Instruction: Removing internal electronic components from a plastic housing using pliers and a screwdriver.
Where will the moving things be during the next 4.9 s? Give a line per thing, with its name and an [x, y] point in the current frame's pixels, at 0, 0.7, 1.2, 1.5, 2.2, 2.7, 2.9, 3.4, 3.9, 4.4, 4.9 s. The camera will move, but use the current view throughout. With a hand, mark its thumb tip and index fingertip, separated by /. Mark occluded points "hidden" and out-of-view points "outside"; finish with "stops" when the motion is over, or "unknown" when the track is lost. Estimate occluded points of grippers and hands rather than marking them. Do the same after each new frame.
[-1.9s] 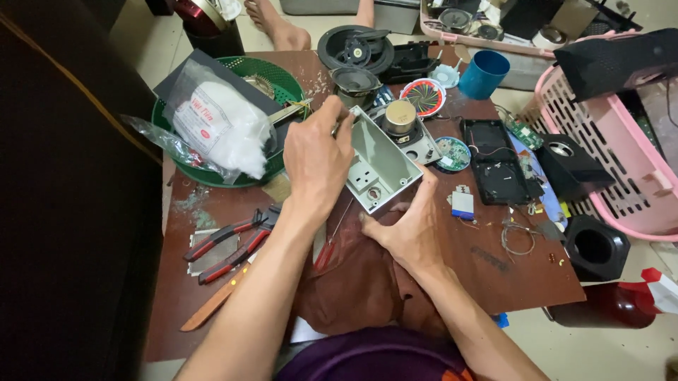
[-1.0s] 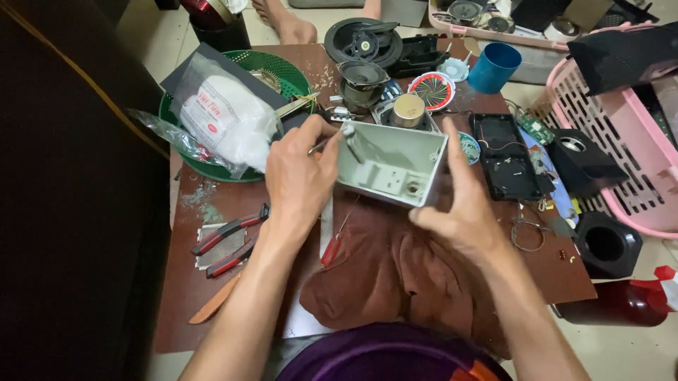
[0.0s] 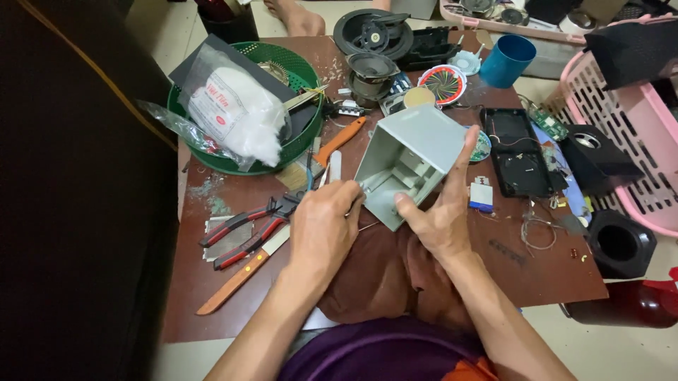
grey plastic housing: [410, 162] [411, 159] [417, 158] [418, 157] [425, 154] [424, 149] [423, 147] [429, 145] [419, 148] [416, 149] [425, 145]
thin metal tweezers with cotton wad: [355, 202] [358, 198] [358, 198] [376, 190] [384, 179] [392, 177] [390, 175] [381, 177] [391, 193] [390, 191] [405, 189]
left hand: [360, 200]/[358, 204] [352, 203]/[352, 218] [358, 200]/[350, 218] [364, 187]/[370, 195] [385, 175]/[385, 175] [387, 175]/[387, 177] [382, 179]/[385, 177] [384, 174]/[384, 177] [386, 194]/[386, 198] [392, 199]/[392, 193] [391, 193]/[396, 187]
right hand: [391, 197]/[473, 133] [397, 193]/[472, 127] [401, 191]/[479, 125] [402, 190]/[477, 123] [412, 181]/[484, 121] [409, 179]/[481, 119] [409, 179]/[482, 118] [433, 160]/[477, 120] [416, 167]/[477, 118] [406, 178]/[475, 120] [424, 167]/[478, 125]

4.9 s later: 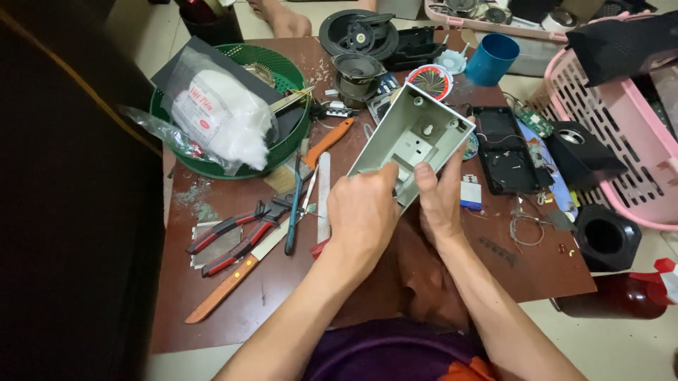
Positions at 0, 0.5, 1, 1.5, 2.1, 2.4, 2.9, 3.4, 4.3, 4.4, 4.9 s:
grey plastic housing: [413, 144] [408, 144] [407, 147] [404, 151] [398, 144] [396, 149] [394, 139] [397, 140] stops
thin metal tweezers with cotton wad: [395, 188] [383, 184] [376, 182] [371, 176] [372, 185] [362, 185] [384, 192] [382, 190] [385, 191] [384, 194] [374, 188]
left hand: [381, 192]/[386, 186] [383, 189]/[381, 184] [371, 187]/[378, 182] [368, 184]/[369, 174] [380, 189]/[382, 187] [368, 190]/[368, 185] [388, 185]/[388, 191] [392, 186]/[392, 182] [390, 183]/[393, 186] [388, 184]/[390, 190] [382, 193]/[388, 184]
right hand: [413, 165]/[465, 122] [401, 173]/[466, 121] [400, 172]/[463, 121] [392, 182]/[459, 122] [380, 184]/[457, 120] [376, 190]/[437, 124] [382, 185]/[425, 134] stops

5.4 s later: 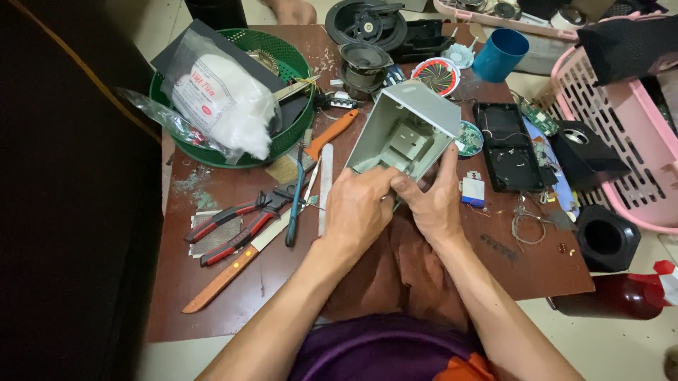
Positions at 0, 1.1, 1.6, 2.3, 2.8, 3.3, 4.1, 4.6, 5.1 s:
grey plastic housing: [406, 137] [421, 129] [421, 132] [418, 135] [418, 133] [421, 131] [415, 136] stops
thin metal tweezers with cotton wad: [386, 196] [415, 165] [407, 183] [399, 182] [408, 182] [397, 172] [393, 164] [380, 171] [386, 174]
left hand: [389, 186]/[394, 190] [421, 163]/[425, 162] [402, 176]/[414, 178] [397, 179]/[407, 177] [404, 182]/[406, 178] [392, 170]/[398, 165] [388, 168]/[393, 167] [386, 167]/[390, 159] [391, 171]/[396, 165]
right hand: [387, 177]/[433, 133] [426, 168]/[442, 133] [431, 160]/[448, 133] [429, 158]/[452, 135] [426, 160]/[449, 135] [429, 147]/[459, 134] [412, 153]/[453, 139] [406, 156]/[455, 136] [405, 157]/[453, 137]

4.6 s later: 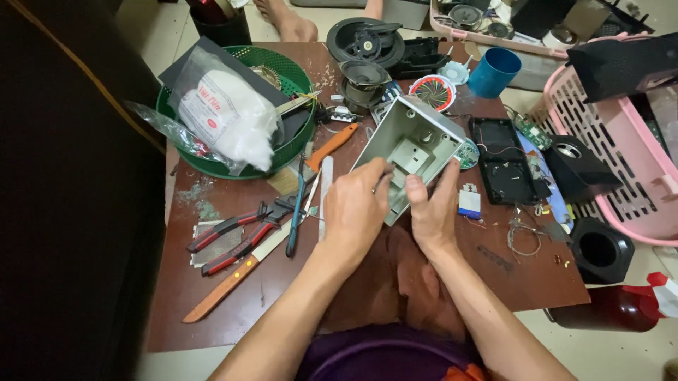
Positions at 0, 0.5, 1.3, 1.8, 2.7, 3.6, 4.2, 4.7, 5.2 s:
grey plastic housing: [409, 153] [410, 150] [413, 152] [408, 148] [416, 148] [409, 155] [424, 151] [419, 152] [415, 151]
thin metal tweezers with cotton wad: [379, 184] [385, 187] [390, 183] [398, 192] [400, 190] [382, 199] [393, 189] [389, 190] [385, 196]
left hand: [386, 180]/[390, 173] [390, 184]/[395, 179] [397, 187]/[397, 187] [396, 183]/[392, 183] [398, 194]/[404, 190] [382, 195]/[384, 191] [387, 190]/[385, 187] [389, 195]/[391, 192] [385, 201]/[383, 192]
right hand: [405, 170]/[453, 151] [404, 171]/[450, 152] [402, 181]/[431, 156] [398, 182]/[429, 151] [413, 178]/[442, 151] [408, 178]/[448, 146] [434, 161]/[457, 149] [431, 179]/[434, 158] [428, 173]/[442, 156]

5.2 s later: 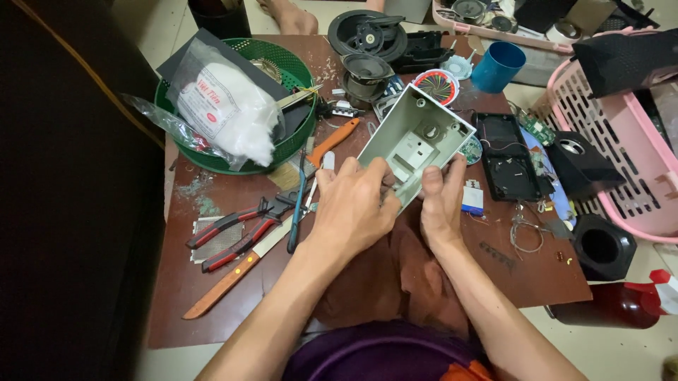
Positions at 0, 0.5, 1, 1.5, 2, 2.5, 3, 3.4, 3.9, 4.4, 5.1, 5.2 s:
grey plastic housing: [417, 144] [426, 143] [420, 146] [421, 145] [420, 143] [413, 143] [406, 153] [403, 152] [408, 152] [404, 152] [409, 146] [409, 143]
thin metal tweezers with cotton wad: [387, 189] [384, 181] [386, 186] [385, 183] [387, 186] [381, 180] [372, 172] [366, 166] [376, 176] [374, 169] [383, 177] [389, 183]
left hand: [387, 195]/[385, 186] [384, 188]/[388, 178] [387, 192]/[392, 185] [385, 189]/[385, 180] [387, 189]/[389, 183] [378, 184]/[379, 180] [368, 171]/[368, 174] [361, 168]/[360, 172] [368, 176]/[369, 179] [367, 173]/[369, 170] [374, 179]/[379, 177] [379, 187]/[384, 185]
right hand: [431, 167]/[444, 150] [445, 159]/[463, 147] [431, 165]/[448, 145] [434, 156]/[458, 146] [433, 164]/[442, 151] [427, 167]/[438, 154] [396, 183]/[429, 153] [388, 185]/[429, 150] [409, 173]/[435, 151] [391, 186]/[431, 151] [411, 172]/[436, 154] [414, 172]/[436, 153]

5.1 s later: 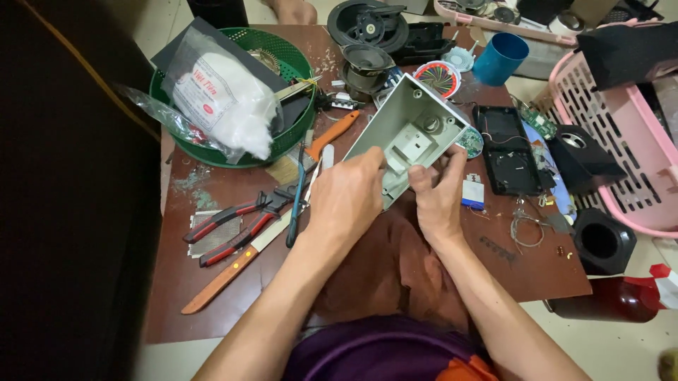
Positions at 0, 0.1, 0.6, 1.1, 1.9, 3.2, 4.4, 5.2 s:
grey plastic housing: [409, 138] [410, 135] [410, 141] [411, 136] [387, 153] [390, 157] [396, 154] [398, 153]
thin metal tweezers with cotton wad: [382, 169] [388, 175] [380, 180] [383, 177] [380, 133] [399, 158] [407, 170] [383, 167]
left hand: [374, 172]/[379, 169] [378, 180]/[384, 178] [376, 189]/[380, 181] [383, 183]/[385, 178] [373, 135]/[375, 135] [391, 161]/[389, 153] [400, 173]/[404, 168] [384, 193]/[388, 191]
right hand: [411, 164]/[436, 146] [415, 165]/[437, 146] [414, 168]/[434, 149] [424, 158]/[435, 141] [409, 133]/[408, 147] [413, 160]/[405, 165] [422, 165]/[409, 172] [424, 171]/[413, 157]

